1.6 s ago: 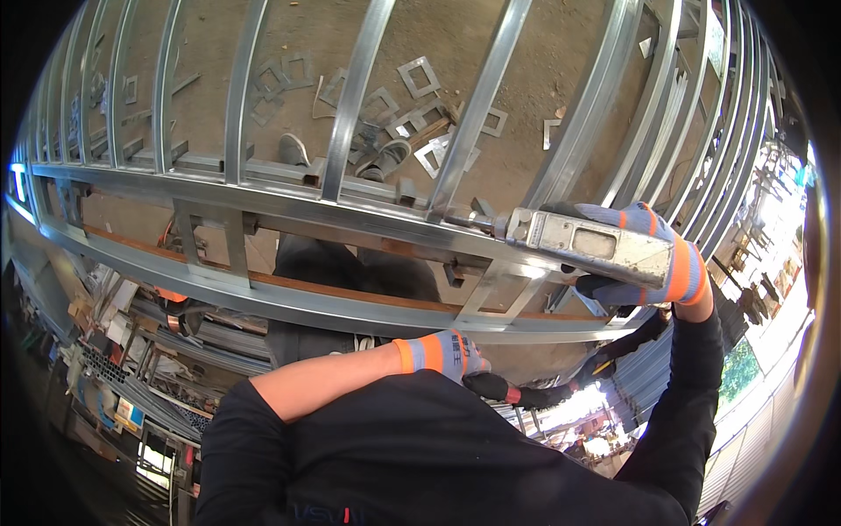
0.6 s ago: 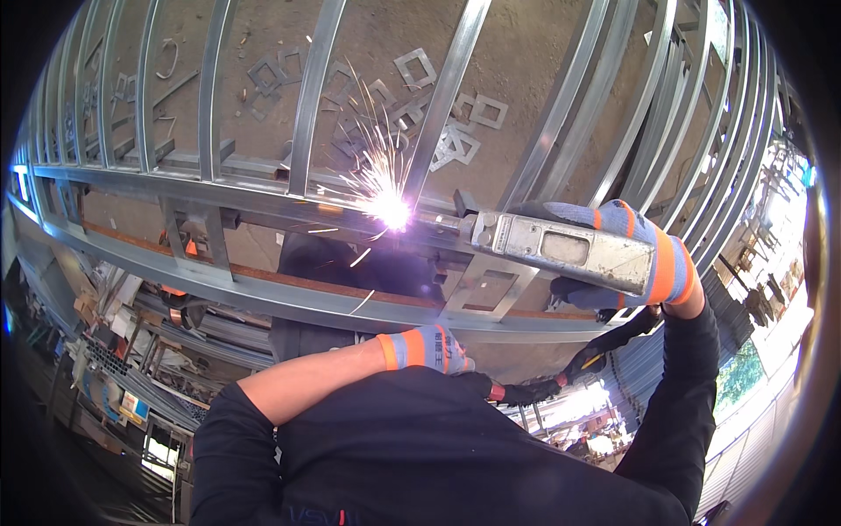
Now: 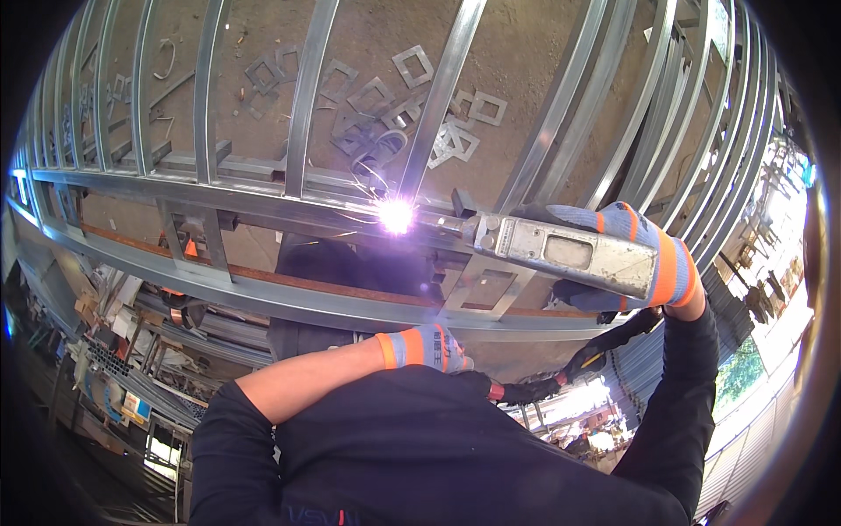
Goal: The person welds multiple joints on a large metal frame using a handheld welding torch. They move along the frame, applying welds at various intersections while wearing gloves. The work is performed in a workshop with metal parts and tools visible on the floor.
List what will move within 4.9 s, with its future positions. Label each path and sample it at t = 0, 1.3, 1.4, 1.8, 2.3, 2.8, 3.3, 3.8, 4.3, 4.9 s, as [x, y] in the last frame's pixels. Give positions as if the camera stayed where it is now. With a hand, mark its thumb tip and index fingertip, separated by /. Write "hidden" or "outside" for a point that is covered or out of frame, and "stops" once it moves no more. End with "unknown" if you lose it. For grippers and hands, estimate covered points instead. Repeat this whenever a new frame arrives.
silver handheld welding torch: [552, 249] [555, 248] [550, 252] [549, 254] [549, 254] [551, 256] [546, 258] [593, 259] [616, 278] [606, 266]
black torch cable with red tape: [531, 391] [529, 392] [529, 392] [529, 392] [529, 393] [528, 392] [529, 392] [524, 395] [531, 407] [565, 377]
left hand: [453, 369]/[454, 365] [452, 373]/[450, 367] [454, 373]/[452, 366] [452, 370]/[452, 367] [454, 371]/[454, 366] [452, 371]/[454, 368] [451, 373]/[451, 366] [446, 381]/[456, 365] [454, 385]/[471, 369] [489, 378]/[500, 361]
right hand: [569, 303]/[532, 217] [577, 301]/[540, 215] [572, 306]/[532, 216] [569, 303]/[529, 217] [562, 303]/[523, 221] [566, 304]/[532, 225] [566, 298]/[524, 218] [601, 305]/[575, 230] [616, 333]/[605, 266] [618, 304]/[601, 247]

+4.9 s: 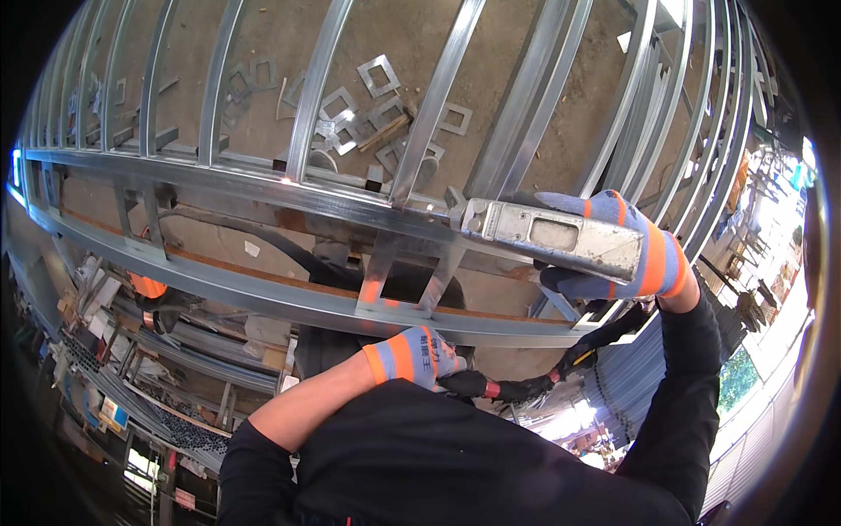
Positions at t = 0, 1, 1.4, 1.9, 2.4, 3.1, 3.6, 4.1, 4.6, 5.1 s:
silver handheld welding torch: [539, 233] [543, 238] [548, 241] [558, 243] [579, 241] [606, 264] [605, 266] [601, 266] [605, 268] [607, 269]
black torch cable with red tape: [526, 389] [528, 390] [529, 391] [531, 391] [530, 390] [549, 388] stops
left hand: [436, 388]/[450, 370] [432, 393]/[451, 368] [433, 393]/[454, 368] [434, 391]/[453, 370] [436, 390]/[449, 369] [477, 393]/[475, 371] [469, 390]/[478, 368] stops
right hand: [563, 284]/[527, 207] [565, 288]/[518, 207] [566, 288]/[524, 205] [569, 278]/[531, 207] [594, 288]/[564, 212] [617, 303]/[591, 240] [619, 305]/[591, 242] [610, 304]/[586, 239] [611, 301]/[589, 238] [617, 306]/[600, 244]

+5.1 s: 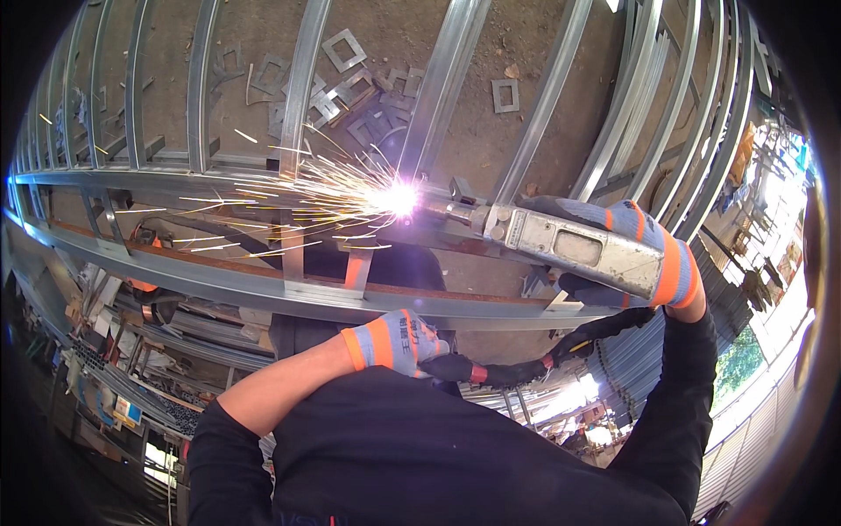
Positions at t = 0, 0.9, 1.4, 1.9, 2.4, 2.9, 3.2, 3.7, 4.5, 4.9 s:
silver handheld welding torch: [560, 243] [553, 229] [550, 230] [548, 232] [552, 235] [556, 240] [575, 242] [559, 237] [77, 223] [72, 212]
black torch cable with red tape: [516, 373] [517, 371] [517, 372] [514, 372] [513, 373] [511, 374] [510, 376] [505, 375] [373, 391] [371, 396]
left hand: [422, 377]/[432, 350] [422, 376]/[433, 350] [419, 374]/[436, 349] [417, 372]/[427, 350] [414, 374]/[428, 352] [416, 376]/[427, 353] [416, 379]/[431, 356] [423, 371]/[439, 349] [306, 366]/[315, 347] [311, 372]/[326, 356]
right hand: [575, 290]/[548, 211] [577, 285]/[535, 195] [568, 285]/[522, 198] [560, 280]/[521, 195] [568, 283]/[526, 201] [573, 280]/[537, 204] [580, 285]/[552, 208] [571, 299]/[539, 201] [70, 259]/[90, 180] [62, 268]/[75, 175]

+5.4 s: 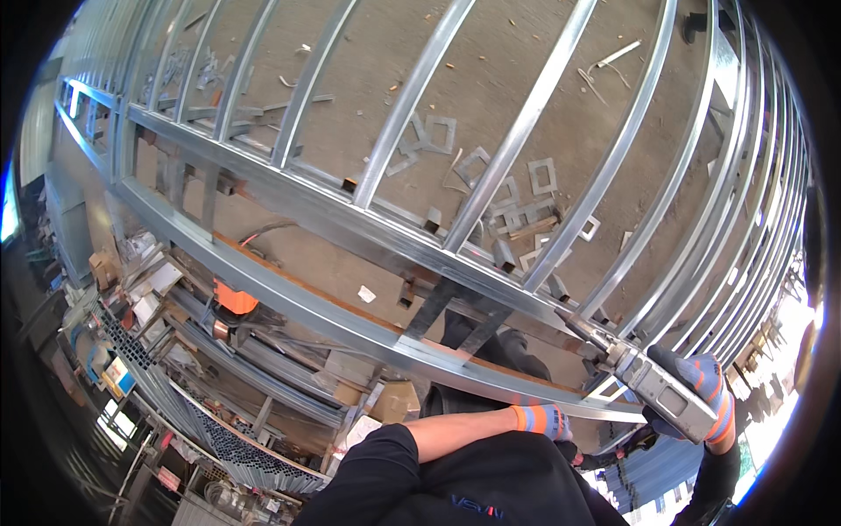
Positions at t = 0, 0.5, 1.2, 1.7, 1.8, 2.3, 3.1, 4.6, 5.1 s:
silver handheld welding torch: [650, 384] [641, 436] [684, 425] [700, 421] [698, 420] [677, 381] [672, 372] stops
black torch cable with red tape: [598, 460] [575, 469] [577, 433] [586, 430] [587, 431] [605, 455] [624, 452] stops
left hand: [549, 447]/[558, 438] [530, 446]/[544, 437] [536, 425]/[550, 408] [552, 421]/[560, 408] [551, 420]/[559, 410] [566, 434]/[564, 433] [571, 443]/[570, 440] stops
right hand: [649, 409]/[650, 364] [641, 450]/[651, 412] [672, 441]/[694, 412] [688, 436]/[708, 411] [687, 434]/[705, 412] [673, 409]/[678, 364] [671, 400]/[668, 353] [670, 396]/[667, 360] [667, 393]/[668, 361]

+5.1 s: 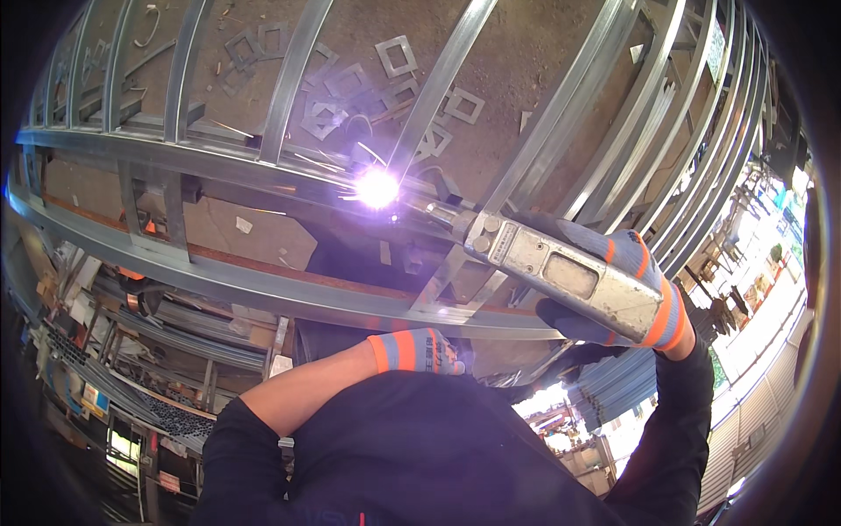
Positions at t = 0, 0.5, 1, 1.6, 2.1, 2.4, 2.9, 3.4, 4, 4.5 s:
silver handheld welding torch: [552, 268] [557, 270] [580, 273] [554, 271] stops
right hand: [550, 309]/[532, 238] [558, 314]/[538, 237] [569, 317]/[554, 236] [560, 322]/[538, 225] [553, 316]/[536, 230] [552, 309]/[532, 243] [553, 320]/[531, 233] [554, 321]/[533, 232] [559, 315]/[541, 232] [552, 319]/[534, 230]

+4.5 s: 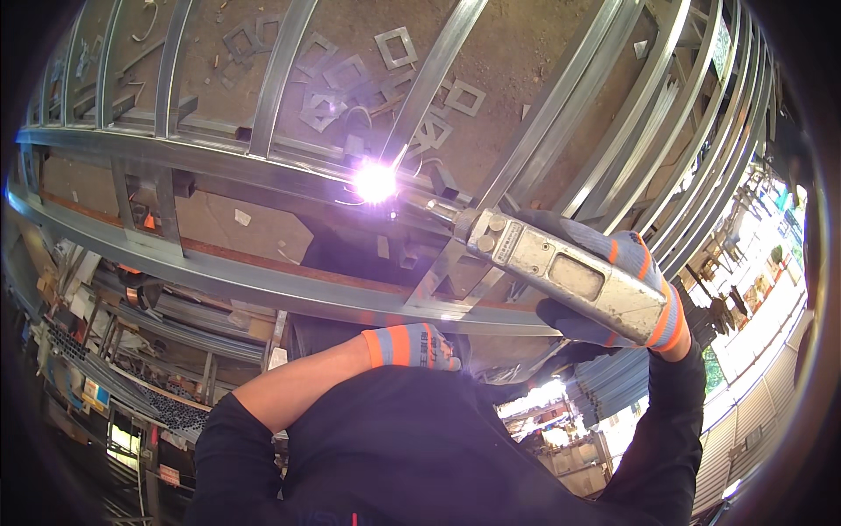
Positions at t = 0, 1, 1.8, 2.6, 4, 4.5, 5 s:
silver handheld welding torch: [555, 268] [555, 269] [655, 337] outside [42, 174] [40, 177] [35, 181]
black torch cable with red tape: [520, 387] [522, 386] [506, 394] [440, 327] [213, 327] stops
left hand: [441, 368]/[441, 363] [443, 367]/[445, 364] [439, 359]/[442, 351] [304, 294]/[313, 279] [185, 311]/[187, 291] stops
right hand: [548, 318]/[530, 226] [551, 309]/[536, 228] [626, 383]/[654, 297] [401, 524]/outside [53, 196]/[34, 157] [51, 199]/[31, 154] [44, 199]/[27, 158]

